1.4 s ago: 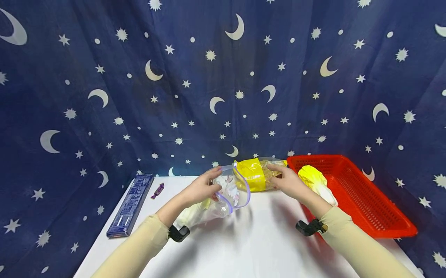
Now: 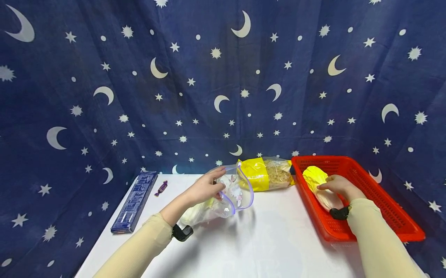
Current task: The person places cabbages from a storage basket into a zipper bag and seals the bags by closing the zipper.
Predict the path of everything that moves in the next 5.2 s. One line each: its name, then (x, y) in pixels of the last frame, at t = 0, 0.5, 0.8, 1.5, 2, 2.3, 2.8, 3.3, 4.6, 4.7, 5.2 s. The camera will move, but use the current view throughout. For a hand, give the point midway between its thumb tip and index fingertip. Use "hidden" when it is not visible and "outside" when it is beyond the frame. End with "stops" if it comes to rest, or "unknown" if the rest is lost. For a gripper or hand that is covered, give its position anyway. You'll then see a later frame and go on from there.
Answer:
yellow and white napa cabbage: (322, 188) (322, 187) (322, 188) (321, 189) (330, 196) (331, 197) (331, 197) (338, 181) (269, 178) (266, 179) (256, 191)
right hand: (327, 185) (328, 189) (329, 190) (326, 189) (336, 194) (338, 198) (336, 199) (345, 182) (281, 185) (277, 188) (268, 198)

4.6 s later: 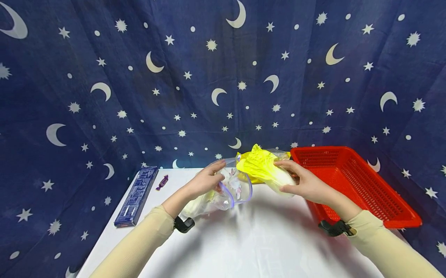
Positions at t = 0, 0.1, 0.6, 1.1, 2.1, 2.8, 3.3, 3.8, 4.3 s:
yellow and white napa cabbage: (267, 170) (263, 172) (254, 184) (251, 191) (248, 191) (246, 192) (244, 189) (241, 185) (240, 184)
pale yellow napa cabbage: (197, 205) (197, 205) (197, 204) (200, 196) (200, 192) stops
left hand: (227, 171) (226, 171) (226, 170) (233, 174) (238, 179) (236, 178) (238, 181) (237, 180) (233, 179)
right hand: (279, 177) (275, 180) (266, 189) (263, 194) (250, 185) (253, 185) (249, 183) stops

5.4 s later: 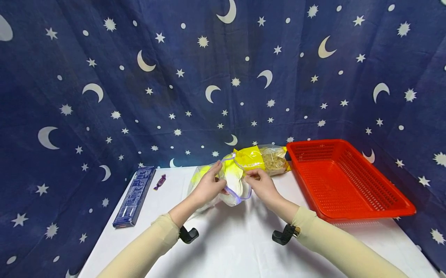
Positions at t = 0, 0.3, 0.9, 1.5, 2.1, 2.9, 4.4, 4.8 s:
clear zipper bag with purple seal: (220, 185) (220, 186) (218, 183) (217, 178) (222, 177) (229, 180) stops
yellow and white napa cabbage: (233, 179) (234, 180) (225, 172) (222, 164) (224, 171) (231, 180) stops
pale yellow napa cabbage: (200, 188) (201, 189) (201, 200) (209, 199) (215, 199) (232, 205) stops
left hand: (226, 173) (226, 174) (212, 169) (205, 158) (207, 152) (213, 153) (206, 144) (211, 137)
right hand: (246, 179) (246, 190) (244, 176) (242, 159) (244, 153) (243, 152) (241, 178) (245, 178)

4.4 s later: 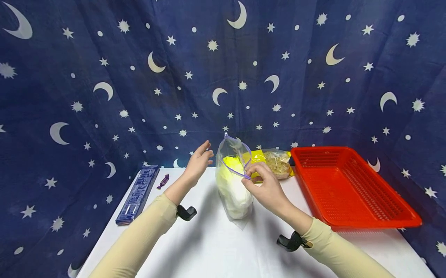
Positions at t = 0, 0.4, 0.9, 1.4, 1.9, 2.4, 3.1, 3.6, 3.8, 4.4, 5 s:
clear zipper bag with purple seal: (234, 182) (236, 182) (238, 184) (243, 177) (244, 175) (244, 176) (242, 181) stops
yellow and white napa cabbage: (235, 181) (235, 181) (238, 181) (242, 179) (246, 179) (245, 180) (244, 185) stops
pale yellow napa cabbage: (235, 207) (237, 207) (238, 203) (240, 196) (243, 197) (243, 200) (240, 205) stops
left hand: (211, 145) (216, 138) (218, 139) (208, 149) (208, 154) (206, 154) (205, 160) stops
right hand: (246, 180) (250, 181) (259, 176) (277, 160) (284, 151) (284, 149) (280, 153) (282, 151) (281, 149) (236, 144) (207, 158)

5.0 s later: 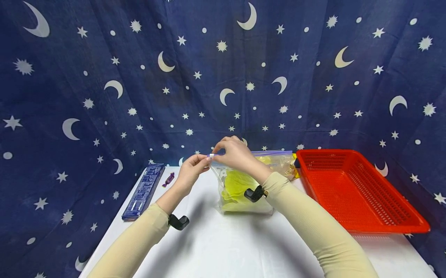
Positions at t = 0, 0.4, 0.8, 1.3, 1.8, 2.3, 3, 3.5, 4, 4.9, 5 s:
right hand: (214, 157) (213, 157) (214, 158) (217, 159) (220, 159) (220, 158) (218, 159) (220, 160) (224, 159) (235, 159) (237, 159)

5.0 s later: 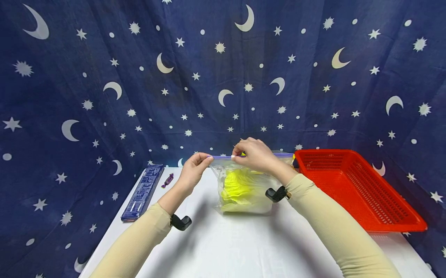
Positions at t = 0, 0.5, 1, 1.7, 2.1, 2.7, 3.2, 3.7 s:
clear zipper bag with purple seal: (248, 184) (248, 184) (248, 184) (247, 184) (247, 184) (246, 185) (240, 182) (224, 175)
yellow and white napa cabbage: (249, 185) (249, 185) (249, 185) (248, 186) (249, 186) (249, 185) (242, 184) (226, 177)
pale yellow napa cabbage: (246, 207) (246, 207) (246, 207) (246, 207) (246, 208) (245, 207) (238, 205) (223, 197)
left hand: (213, 159) (213, 160) (213, 160) (211, 160) (211, 161) (211, 160) (204, 156) (189, 148)
right hand: (235, 159) (246, 159) (255, 160) (270, 160) (277, 160) (288, 161) (280, 157) (260, 150)

